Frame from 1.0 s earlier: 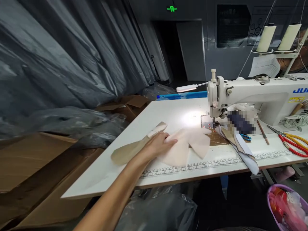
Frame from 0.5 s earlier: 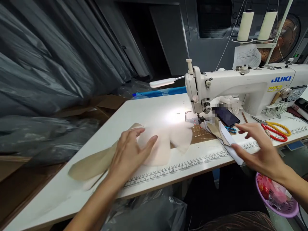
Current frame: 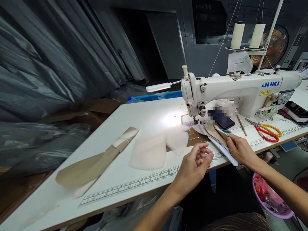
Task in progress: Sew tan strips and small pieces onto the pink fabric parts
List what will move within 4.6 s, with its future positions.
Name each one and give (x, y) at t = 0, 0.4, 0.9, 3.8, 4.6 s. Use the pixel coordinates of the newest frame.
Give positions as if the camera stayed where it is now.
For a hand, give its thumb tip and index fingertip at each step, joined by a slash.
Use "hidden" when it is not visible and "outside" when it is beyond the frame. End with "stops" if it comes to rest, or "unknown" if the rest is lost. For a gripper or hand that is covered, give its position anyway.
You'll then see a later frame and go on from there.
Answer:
stack of tan and white fabric pieces: (219, 139) (202, 155) (204, 164) (206, 144) (216, 142)
sheer pink fabric pieces: hidden hidden hidden (212, 154) (178, 128)
left hand: (213, 152)/(208, 146) (212, 146)/(207, 147) (192, 166)/(191, 157) (207, 156)/(209, 153) (165, 112)/(170, 111)
right hand: (227, 137)/(220, 140) (222, 162)/(211, 147) (225, 147)/(217, 151) (209, 143)/(215, 143) (229, 152)/(219, 142)

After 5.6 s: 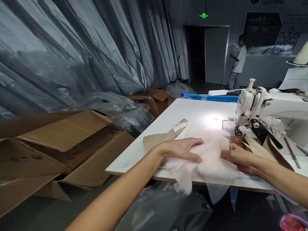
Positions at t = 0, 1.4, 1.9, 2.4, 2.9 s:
stack of tan and white fabric pieces: (265, 154) (262, 161) (260, 173) outside outside
sheer pink fabric pieces: (205, 164) (206, 137) (206, 141) stops
left hand: (204, 160)/(204, 152) (209, 145)/(211, 141) (223, 170)/(232, 160) outside/(192, 225) outside
right hand: (218, 158)/(219, 156) (257, 175)/(255, 156) (278, 196)/(262, 168) outside outside

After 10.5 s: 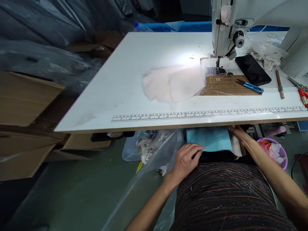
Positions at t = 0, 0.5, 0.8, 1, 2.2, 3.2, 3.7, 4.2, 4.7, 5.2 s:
bundle of tan fabric pieces: (236, 145) (230, 146) (231, 145) (231, 145) (240, 147) stops
light blue paper ticket: (209, 139) (201, 150) (202, 149) (202, 148) (216, 139) (217, 139) stops
left hand: (201, 149)/(204, 150) (198, 136)/(196, 134) (198, 133)/(194, 133) unknown
right hand: (222, 126)/(223, 124) (219, 135)/(217, 133) (219, 137)/(219, 132) (222, 136)/(221, 131) (230, 139)/(231, 135) (233, 135)/(232, 131) (234, 133)/(232, 130) (233, 131)/(231, 130) (234, 132)/(233, 131) (233, 133)/(232, 134)

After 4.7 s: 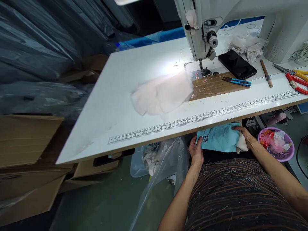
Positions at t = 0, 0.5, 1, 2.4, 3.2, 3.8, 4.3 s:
bundle of tan fabric pieces: (242, 141) (242, 141) (241, 140) (227, 143) (219, 145) (234, 110) (210, 108)
white tie string: hidden hidden hidden hidden (195, 131) (149, 106) hidden
left hand: (201, 136)/(199, 136) (206, 136)/(203, 135) (204, 138)/(203, 137) (175, 173)/(169, 176) (178, 134)/(186, 137) (169, 101)/(166, 93) (207, 90)/(202, 90)
right hand: (232, 129)/(232, 127) (232, 129)/(231, 130) (233, 124)/(231, 127) (221, 142)/(217, 140) (202, 159)/(205, 159) (220, 115)/(217, 111) (201, 112)/(201, 81)

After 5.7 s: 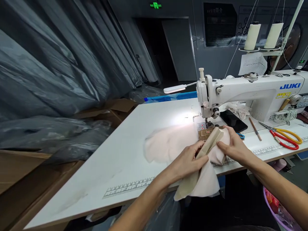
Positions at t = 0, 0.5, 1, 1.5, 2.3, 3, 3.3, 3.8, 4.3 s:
bundle of tan fabric pieces: (200, 162) (203, 150) (196, 147) (199, 148) (205, 137) (199, 139) (193, 144) (174, 155) hidden
pink notched fabric piece: (210, 167) (208, 163) (206, 161) (207, 161) (208, 152) (204, 155) (205, 159) (217, 150) (208, 141)
left hand: (206, 156)/(209, 155) (211, 145)/(208, 138) (210, 136)/(208, 139) (207, 141)/(205, 138) (203, 140)/(203, 141) (196, 136)/(201, 137) (195, 137)/(201, 135) (169, 139)/(173, 140) unknown
right hand: (215, 142)/(220, 126) (224, 146)/(220, 134) (228, 119)/(234, 112) (225, 122)/(233, 114) (213, 144)/(209, 134) (214, 138)/(213, 137) (208, 148)/(202, 146) (218, 140)/(220, 142) (212, 132)/(204, 125)

